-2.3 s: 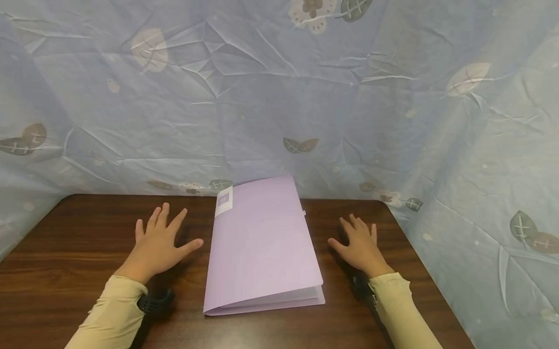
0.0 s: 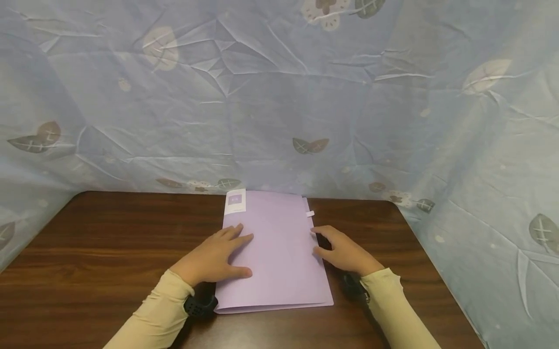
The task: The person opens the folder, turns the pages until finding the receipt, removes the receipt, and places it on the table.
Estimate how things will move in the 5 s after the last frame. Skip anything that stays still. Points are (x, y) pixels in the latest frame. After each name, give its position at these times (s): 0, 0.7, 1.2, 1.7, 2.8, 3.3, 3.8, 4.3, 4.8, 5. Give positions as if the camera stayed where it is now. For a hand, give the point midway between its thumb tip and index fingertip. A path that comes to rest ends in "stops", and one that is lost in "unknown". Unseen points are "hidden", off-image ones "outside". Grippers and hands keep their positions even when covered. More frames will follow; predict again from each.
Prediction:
left hand: (251, 252) (270, 268) (296, 287) (299, 284) (305, 268) (300, 267) (292, 266) (290, 258) (307, 253) (309, 250)
right hand: (311, 239) (311, 248) (315, 245) stops

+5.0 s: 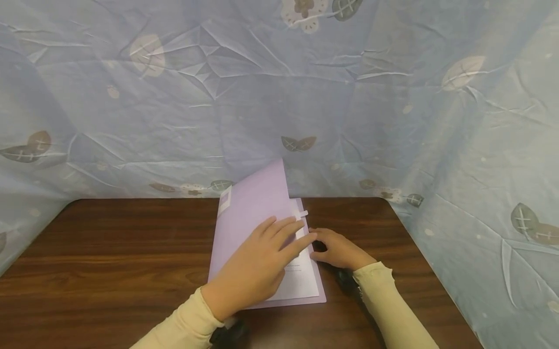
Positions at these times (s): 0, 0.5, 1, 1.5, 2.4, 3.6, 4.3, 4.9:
purple folder: (261, 242) (253, 243) (234, 246) (216, 249) (211, 252) (213, 255) (214, 262) (216, 263)
left hand: (297, 246) (264, 237) (199, 218) (156, 239) (189, 252) (211, 256) (212, 260) (218, 264)

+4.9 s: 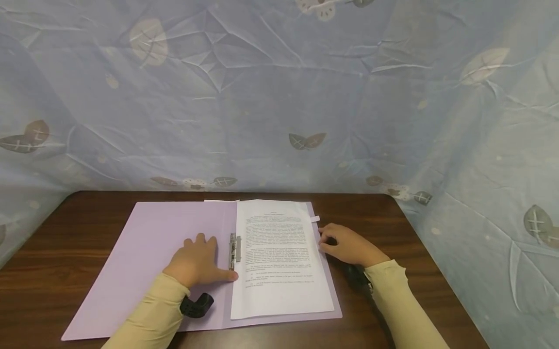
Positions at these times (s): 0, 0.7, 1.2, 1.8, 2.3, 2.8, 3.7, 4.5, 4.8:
right hand: (320, 247) (307, 209) (300, 211) (300, 212) (300, 213) (298, 213) (300, 211) (306, 232) (313, 232)

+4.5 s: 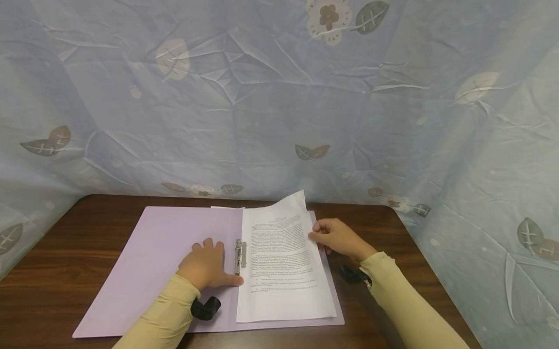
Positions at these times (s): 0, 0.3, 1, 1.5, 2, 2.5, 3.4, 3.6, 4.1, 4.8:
purple folder: (226, 266) (226, 266) (237, 264) (248, 260) stops
white printed page: (282, 257) (284, 256) (297, 256) (307, 254) (309, 252) (309, 249) (291, 241) (278, 239) (250, 249) (229, 257)
left hand: (230, 266) (230, 266) (225, 258) (221, 251) (221, 255) (221, 255) (221, 255) (221, 255) (221, 255) (210, 244)
right hand: (310, 238) (316, 238) (327, 235) (335, 233) (337, 231) (336, 224) (305, 197) (286, 195) (243, 201) (211, 220)

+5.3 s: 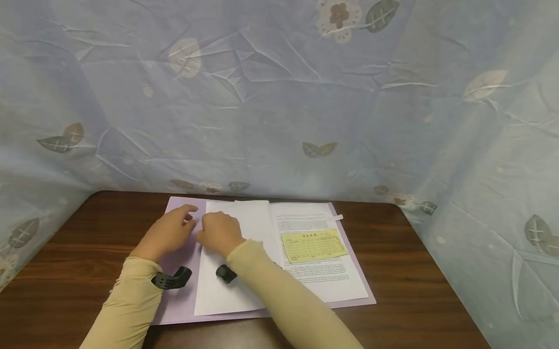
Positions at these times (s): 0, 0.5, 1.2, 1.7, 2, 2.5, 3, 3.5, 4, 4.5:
yellow receipt: (314, 245) (314, 245) (314, 245) (314, 245) (314, 245) (322, 240) (323, 238) (326, 240) stops
left hand: (200, 216) (205, 239) (219, 247) (220, 245) (222, 244) (225, 246) (230, 250) (230, 251) unknown
right hand: (206, 234) (209, 242) (300, 227) (332, 230) (331, 233) (332, 235) stops

